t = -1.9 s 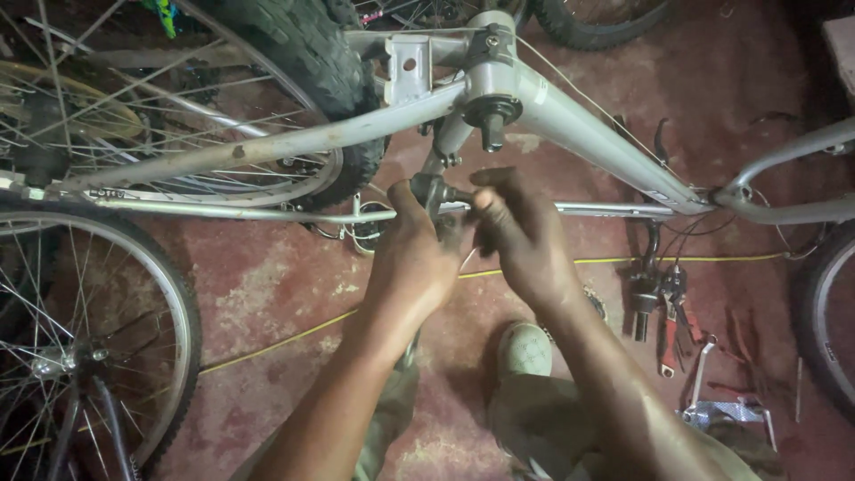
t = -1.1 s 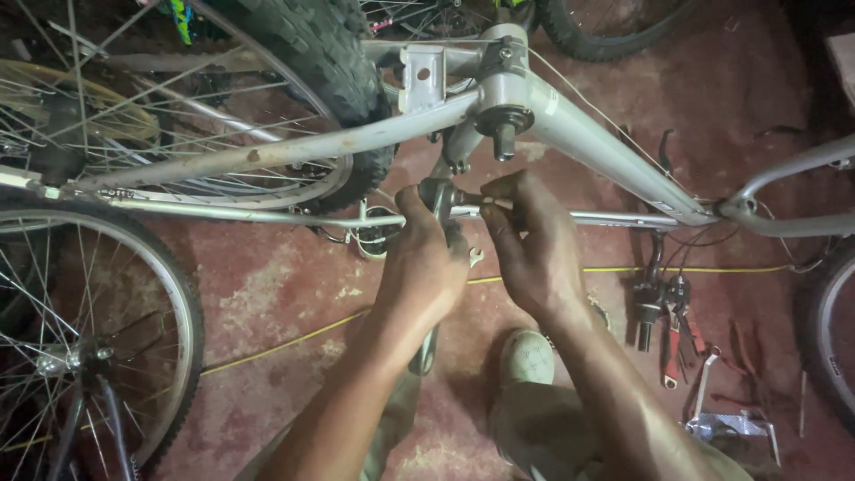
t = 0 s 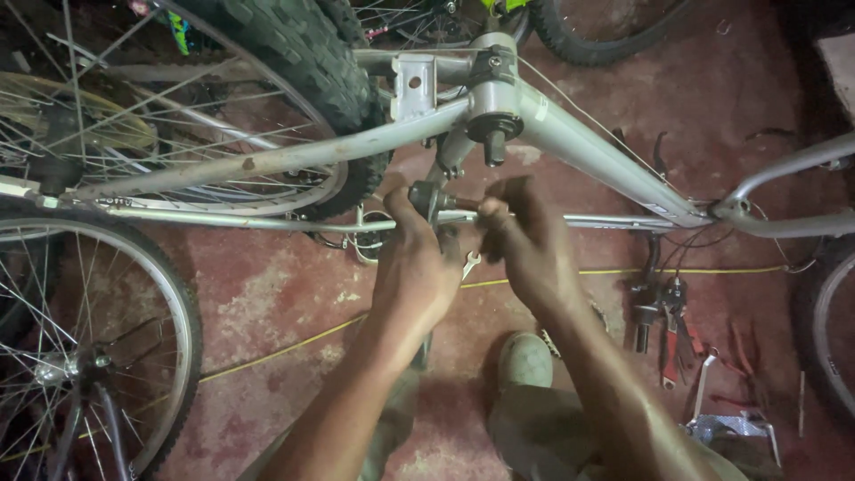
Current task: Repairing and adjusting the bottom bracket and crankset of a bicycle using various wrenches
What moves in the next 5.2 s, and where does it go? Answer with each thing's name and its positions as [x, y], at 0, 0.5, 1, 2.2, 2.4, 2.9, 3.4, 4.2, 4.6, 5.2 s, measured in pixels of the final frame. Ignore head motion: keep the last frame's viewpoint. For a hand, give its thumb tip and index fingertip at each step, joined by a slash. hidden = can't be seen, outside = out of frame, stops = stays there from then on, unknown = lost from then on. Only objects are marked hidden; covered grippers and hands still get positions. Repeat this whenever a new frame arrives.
dark crank arm: [430, 224] [426, 220] [422, 223] [419, 216] [416, 203] [415, 205] [415, 203] [411, 208] [412, 215] [422, 215]
crank puller bolt: [472, 204] [476, 201] [465, 202] [471, 202] [470, 193] [458, 195] [466, 193] [458, 194] [457, 192] [473, 196]
left hand: [445, 238]/[408, 190] [447, 233]/[410, 190] [439, 237]/[405, 188] [438, 234]/[404, 194] [436, 228]/[402, 185] [431, 228]/[398, 185] [430, 229]/[399, 186] [424, 227]/[391, 186] [428, 230]/[396, 190] [436, 230]/[410, 194]
right hand: [482, 207]/[492, 194] [485, 207]/[484, 195] [487, 202]/[485, 199] [496, 191]/[486, 195] [479, 201]/[483, 186] [475, 193]/[475, 195] [466, 195]/[473, 182] [480, 192]/[475, 190] [475, 207]/[478, 185] [481, 208]/[483, 186]

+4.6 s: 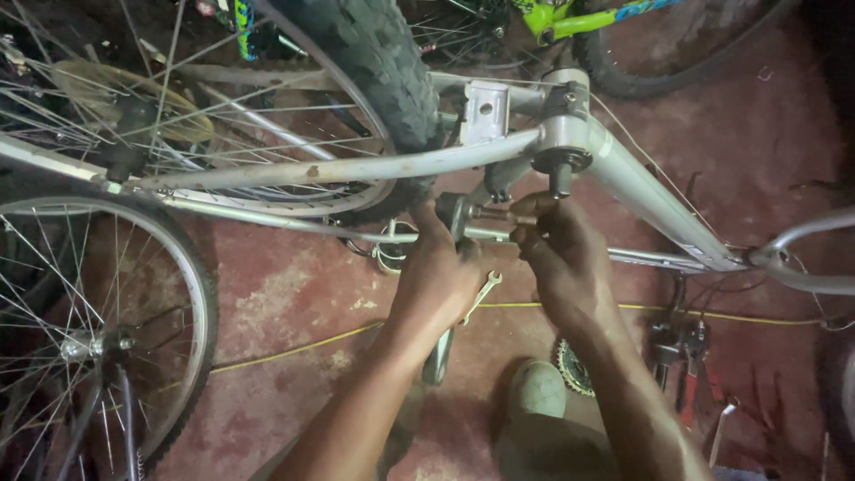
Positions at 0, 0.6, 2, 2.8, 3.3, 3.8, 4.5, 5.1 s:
dark crank arm: [453, 234] [462, 235] [457, 220] [462, 220] [459, 218] [461, 219] [476, 215] [478, 206]
crank puller bolt: [500, 215] [515, 220] [510, 238] [506, 232] [514, 230] [498, 229] [504, 228] [523, 208]
left hand: [468, 250]/[437, 209] [477, 251]/[451, 213] [483, 236]/[468, 231] [485, 235]/[471, 236] [486, 233]/[469, 232] [482, 237]/[465, 237] [485, 235]/[466, 238] [481, 229]/[484, 224]
right hand: [517, 231]/[520, 210] [522, 233]/[526, 211] [502, 250]/[506, 271] [519, 240]/[508, 260] [510, 243]/[508, 259] [506, 242]/[509, 239] [519, 237]/[517, 235] [539, 204]/[534, 203]

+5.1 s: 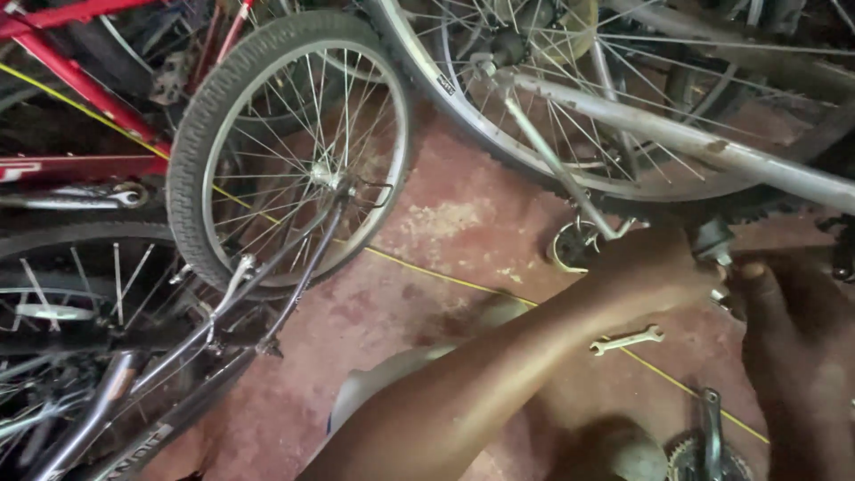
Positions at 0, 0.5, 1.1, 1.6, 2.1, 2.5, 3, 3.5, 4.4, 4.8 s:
dark crank arm: [709, 247] [594, 246] [617, 288] [482, 293] [472, 285] [517, 298] [496, 282] [506, 275] [517, 280] [519, 281]
crank puller bolt: [737, 271] [691, 174] [697, 193] [592, 190] [499, 187] [563, 208] [560, 209] [567, 208] [583, 214] [584, 217]
left hand: [705, 270]/[701, 268] [644, 183]/[634, 182] [677, 199]/[671, 218] [466, 191]/[476, 197] [452, 172]/[478, 187] [532, 180]/[540, 177] [482, 176]/[510, 194] [499, 180]/[521, 198] [508, 185]/[535, 205] [518, 190]/[541, 211]
right hand: [765, 276]/[752, 272] outside [721, 203]/[704, 209] [542, 202]/[543, 193] [531, 172]/[514, 179] [599, 196]/[600, 189] [583, 215]/[581, 199] [588, 219]/[593, 212] [597, 228]/[605, 205] [613, 222]/[611, 221]

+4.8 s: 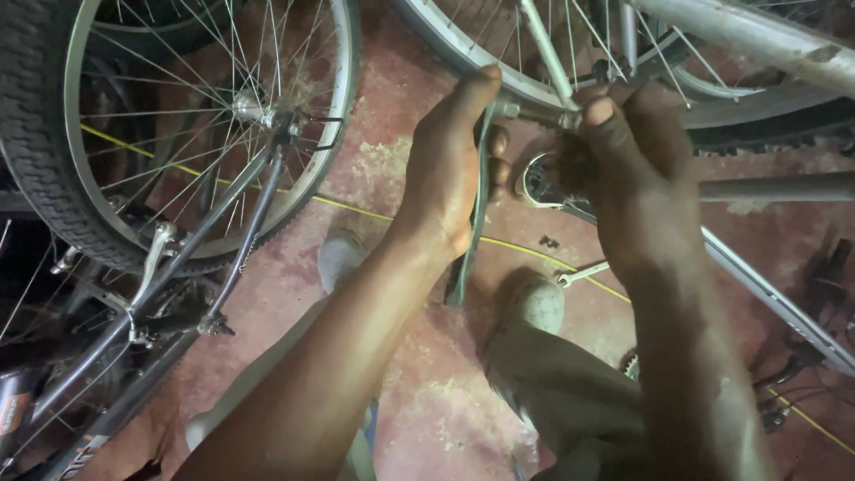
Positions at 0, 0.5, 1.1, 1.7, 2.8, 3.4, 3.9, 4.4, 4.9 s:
dark crank arm: [478, 196] [482, 200] [483, 199] [478, 193] [477, 193] [478, 209] [465, 211] [457, 203] [474, 201]
crank puller bolt: [557, 118] [558, 123] [557, 127] [561, 120] [600, 124] [641, 222] [658, 261] [627, 306] [607, 336]
left hand: [480, 79]/[508, 112] [487, 86]/[508, 110] [487, 88]/[512, 112] [489, 79]/[512, 109] [487, 73]/[510, 108] [527, 113]/[521, 121] [507, 118]/[499, 130] [504, 125]/[501, 139] [521, 120]/[504, 122]
right hand: [590, 123]/[587, 123] [578, 135]/[587, 107] [575, 147]/[581, 119] [576, 149]/[571, 105] [622, 135]/[631, 114] [609, 150]/[608, 131] [688, 273]/[681, 272] [567, 320]/[570, 299] [607, 298]/[608, 269]

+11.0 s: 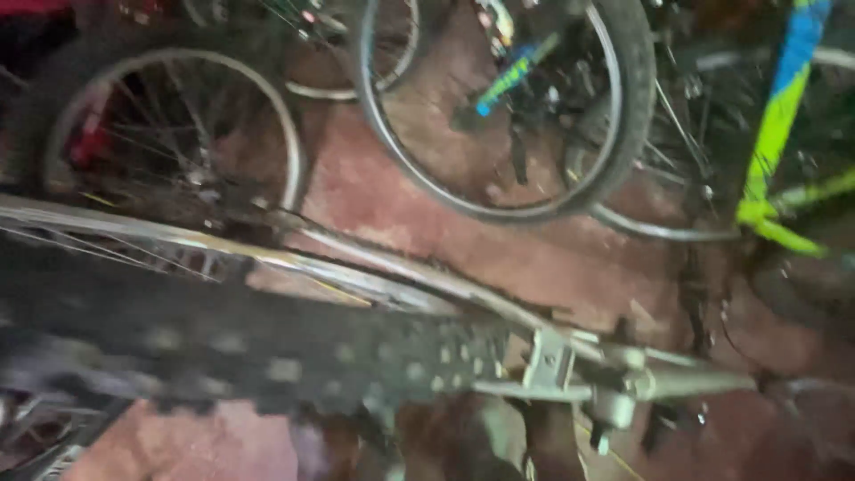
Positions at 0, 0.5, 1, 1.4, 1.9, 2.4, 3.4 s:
dark crank arm: hidden [346, 401] [335, 409] [377, 391] [406, 406] [370, 389] [362, 416]
small silver open-end wrench: hidden [495, 392] [495, 392] [495, 392] [495, 392] [497, 353] [490, 354]
left hand: [318, 458]/[289, 428] [360, 377]/[324, 333] [358, 383]/[323, 344] [408, 392]/[386, 366] [433, 392]/[419, 388] [397, 389]/[389, 387] [395, 412]/[380, 407]

